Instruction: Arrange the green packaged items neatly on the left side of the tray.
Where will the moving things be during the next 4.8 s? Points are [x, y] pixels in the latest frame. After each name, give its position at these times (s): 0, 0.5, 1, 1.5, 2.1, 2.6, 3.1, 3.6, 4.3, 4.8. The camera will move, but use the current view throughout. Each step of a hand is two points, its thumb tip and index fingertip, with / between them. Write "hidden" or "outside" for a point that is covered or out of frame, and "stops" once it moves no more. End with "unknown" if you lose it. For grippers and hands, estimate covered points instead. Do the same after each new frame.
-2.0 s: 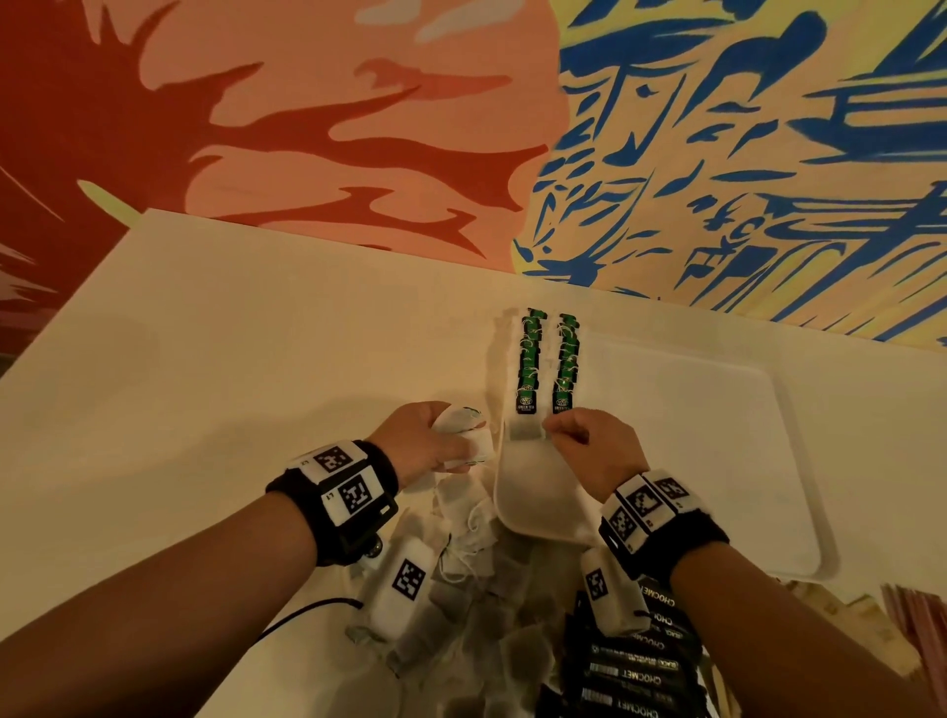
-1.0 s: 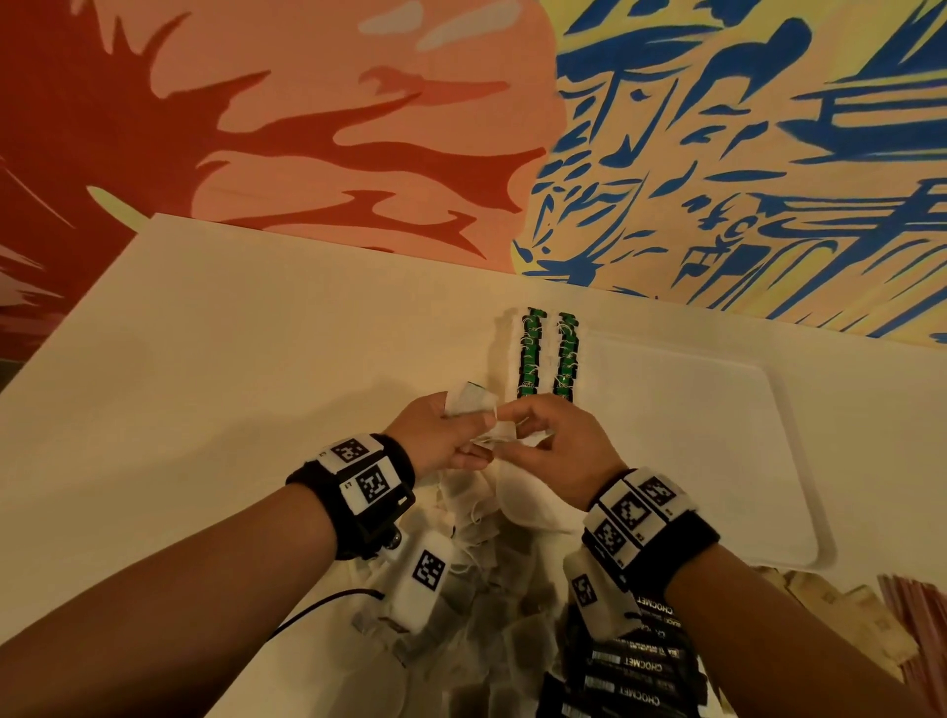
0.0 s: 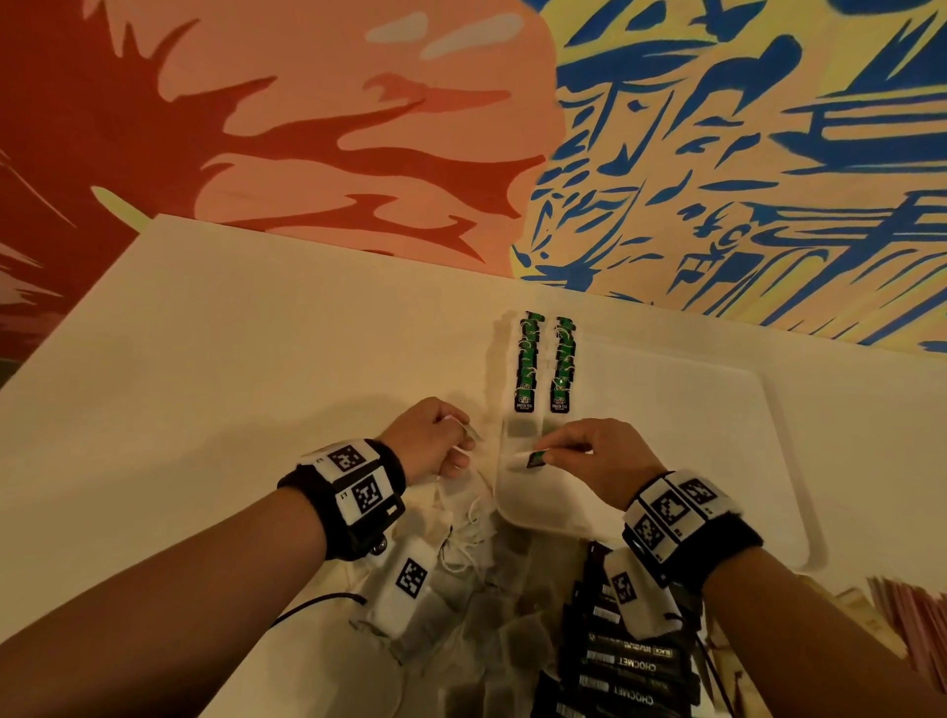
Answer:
green-label tea bag: [525, 460] [560, 431] [561, 425] [561, 425] [561, 425] [561, 425] [561, 425] [562, 418] [558, 426] [558, 426]
green-label tea bag: [469, 432] [469, 423] [488, 424] [504, 411] [511, 431] [527, 437] [526, 418] [526, 414] [522, 424] [522, 424]
left hand: [457, 427]/[467, 423] [474, 423]/[482, 421] [479, 420]/[478, 434] [493, 417]/[484, 403] [497, 436]/[513, 432] [491, 439]/[490, 440] [529, 443]/[499, 409] [530, 441]/[504, 410] [427, 582]/[410, 491] [404, 585]/[407, 517]
right hand: [547, 449]/[533, 445] [573, 410]/[563, 403] [574, 400]/[569, 388] [523, 413]/[528, 390] [519, 426]/[517, 397] [537, 430]/[530, 428] [560, 430]/[586, 401] [550, 438]/[562, 416] [469, 556]/[465, 487] [454, 561]/[450, 516]

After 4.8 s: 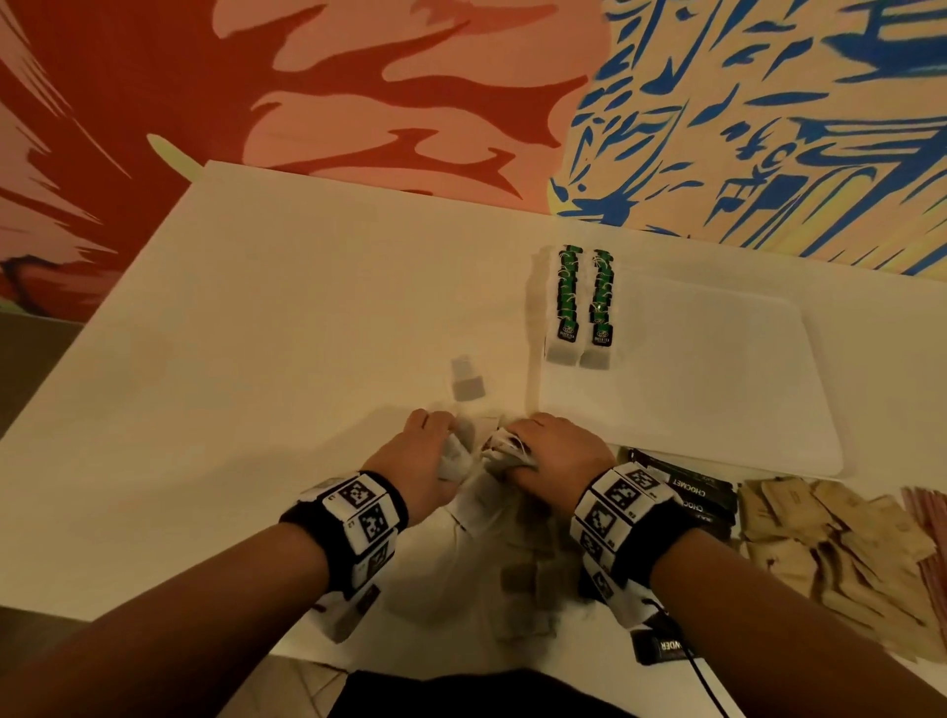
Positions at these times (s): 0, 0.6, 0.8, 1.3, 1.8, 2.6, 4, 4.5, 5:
bunch of tea bags: [476, 454] [534, 400] [520, 393] [526, 407] [496, 405] [502, 377] [527, 390] [510, 414] [504, 405]
green-label tea bag: hidden [556, 391] [529, 371] [562, 371] [569, 405] [567, 353] hidden [571, 342] [571, 342]
green-label tea bag: hidden hidden hidden hidden hidden hidden [563, 372] [548, 380] [600, 359]
left hand: [460, 481]/[459, 425] [546, 440]/[539, 375] [532, 408]/[533, 370] [531, 411]/[532, 401] [512, 403]/[514, 405] [509, 375]/[515, 374] [547, 387]/[554, 372] [537, 388]/[543, 384] [527, 374]/[529, 367]
right hand: [504, 462]/[498, 426] [533, 429]/[527, 412] [537, 422]/[531, 377] [577, 365]/[578, 365] [581, 386]/[570, 384] [580, 334]/[569, 331] [564, 352]/[565, 343] [554, 378]/[553, 370] [612, 350]/[607, 345]

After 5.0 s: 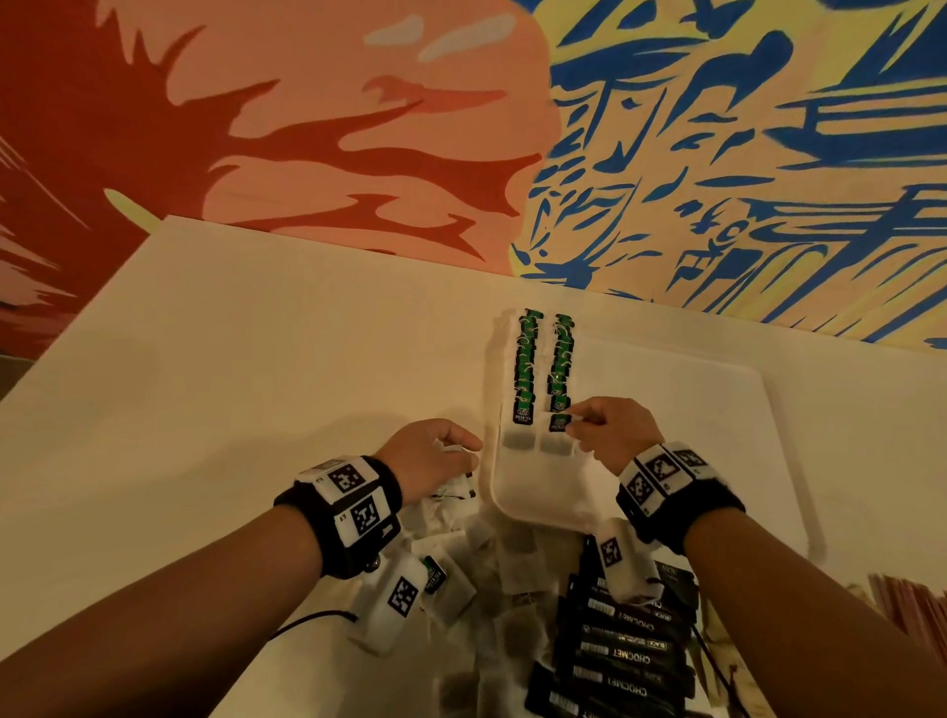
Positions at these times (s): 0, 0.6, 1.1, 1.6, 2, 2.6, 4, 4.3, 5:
bunch of tea bags: [451, 489] [463, 483] [461, 493] [453, 487] [447, 494] [453, 485] [479, 469] hidden hidden
green-label tea bag: hidden hidden [480, 444] [489, 447] [497, 446] [504, 450] hidden hidden [516, 429]
green-label tea bag: hidden hidden hidden hidden hidden hidden [480, 446] [493, 443] [555, 441]
green-label tea bag: hidden hidden hidden hidden hidden hidden hidden [484, 498] [472, 473]
left hand: [477, 454]/[479, 446] [489, 417]/[482, 421] [501, 446]/[493, 463] [482, 435]/[467, 470] [484, 440]/[480, 441] [479, 438]/[485, 439] [496, 468]/[488, 423] [491, 470]/[494, 445] [469, 458]/[480, 434]
right hand: [570, 424]/[565, 417] [515, 434]/[521, 413] [492, 451]/[488, 448] [486, 461]/[494, 433] [501, 437]/[487, 434] [520, 439]/[507, 431] [489, 446]/[484, 445] [504, 439]/[500, 420] [567, 429]/[545, 412]

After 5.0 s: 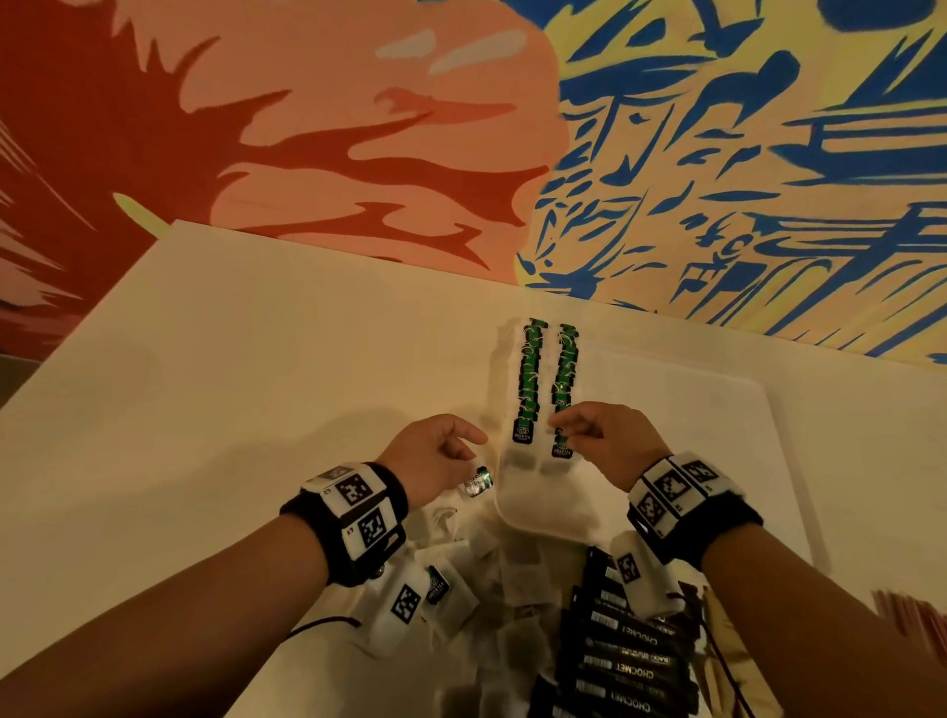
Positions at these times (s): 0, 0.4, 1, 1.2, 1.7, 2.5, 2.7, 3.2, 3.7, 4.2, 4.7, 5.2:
green-label tea bag: [476, 483] [486, 473] [504, 449] [509, 439] [517, 481] [522, 452] [522, 446] stops
bunch of tea bags: hidden hidden hidden hidden hidden hidden hidden hidden hidden hidden [477, 643] [461, 587]
left hand: [473, 468]/[485, 444] [478, 459]/[492, 438] [496, 436]/[494, 408] [496, 435]/[488, 408] [499, 484]/[490, 490] [532, 476]/[502, 405] [536, 470]/[507, 398] [529, 462]/[506, 387] [532, 461]/[504, 374] [490, 459]/[482, 410] outside/[450, 668] [449, 599]/[440, 585]
right hand: [571, 439]/[549, 422] [575, 428]/[556, 411] [507, 453]/[502, 427] [520, 444]/[510, 421] [532, 467]/[514, 459] [549, 474]/[589, 412] [559, 462]/[573, 423] [557, 455]/[558, 422] [591, 428]/[579, 401] [602, 457]/[590, 416] [504, 682]/[502, 650] [501, 605]/[491, 599]

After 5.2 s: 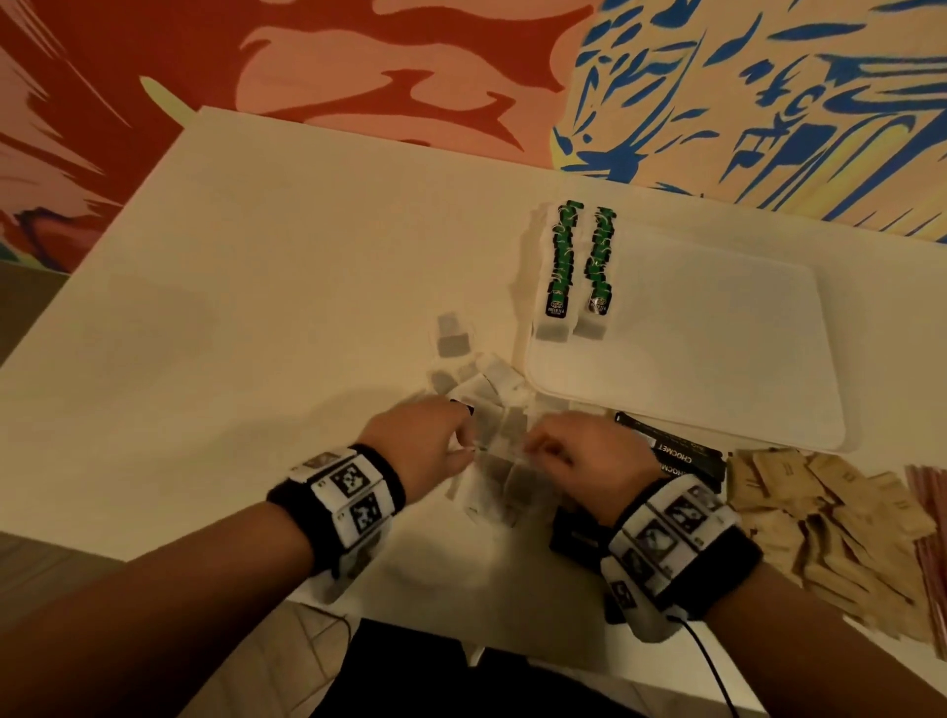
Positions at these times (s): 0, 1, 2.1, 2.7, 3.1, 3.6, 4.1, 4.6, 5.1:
bunch of tea bags: [491, 437] [484, 424] [482, 395] [515, 395] [505, 375] [485, 372] [495, 346] [506, 337] [518, 342]
green-label tea bag: hidden hidden hidden [531, 389] [532, 350] [557, 332] [589, 354] [593, 324] hidden
left hand: [480, 446]/[472, 437] [463, 432]/[465, 379] [486, 389]/[480, 359] [524, 351]/[515, 356] [534, 386]/[530, 361] [509, 372]/[506, 357] [502, 358]/[510, 329] [519, 344]/[521, 320] [538, 341]/[536, 328]
right hand: [529, 451]/[520, 448] [528, 456]/[524, 424] [522, 477]/[498, 423] [538, 393]/[532, 381] [544, 348]/[539, 362] [569, 325]/[569, 322] [596, 345]/[583, 340] [608, 310]/[600, 303] [575, 302]/[573, 291]

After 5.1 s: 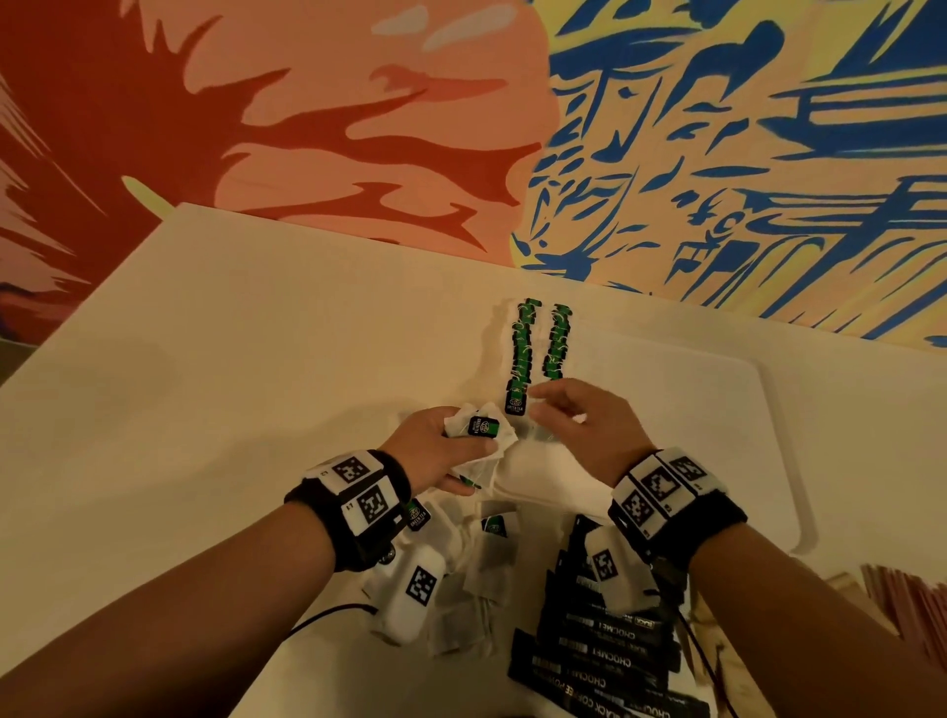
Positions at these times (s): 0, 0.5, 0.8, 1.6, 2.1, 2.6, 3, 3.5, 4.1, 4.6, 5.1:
bunch of tea bags: [476, 444] [466, 449] [470, 444] [470, 439] [452, 429] [449, 424] [460, 426] [478, 435] [466, 428] [464, 421] [478, 431]
green-label tea bag: [482, 426] [508, 419] [516, 423] [518, 411] [521, 419] [513, 423] stops
green-label tea bag: hidden hidden hidden hidden hidden hidden hidden [508, 420] [556, 428] [555, 438] [557, 428]
left hand: [496, 444]/[494, 429] [485, 450]/[477, 427] [494, 442]/[489, 402] [489, 434]/[484, 423] [456, 429]/[463, 408] [450, 430]/[457, 403] [457, 442]/[463, 407] [498, 452]/[500, 430] [474, 437]/[478, 420] [471, 432]/[476, 412] [484, 447]/[482, 413]
right hand: [530, 406]/[529, 394] [530, 411]/[518, 397] [533, 410]/[514, 389] [524, 396]/[525, 394] [544, 402]/[526, 397] [526, 406]/[513, 401] [518, 394]/[513, 380] [517, 421]/[527, 406] [576, 419]/[561, 412] [558, 428]/[553, 419] [561, 414]/[560, 389]

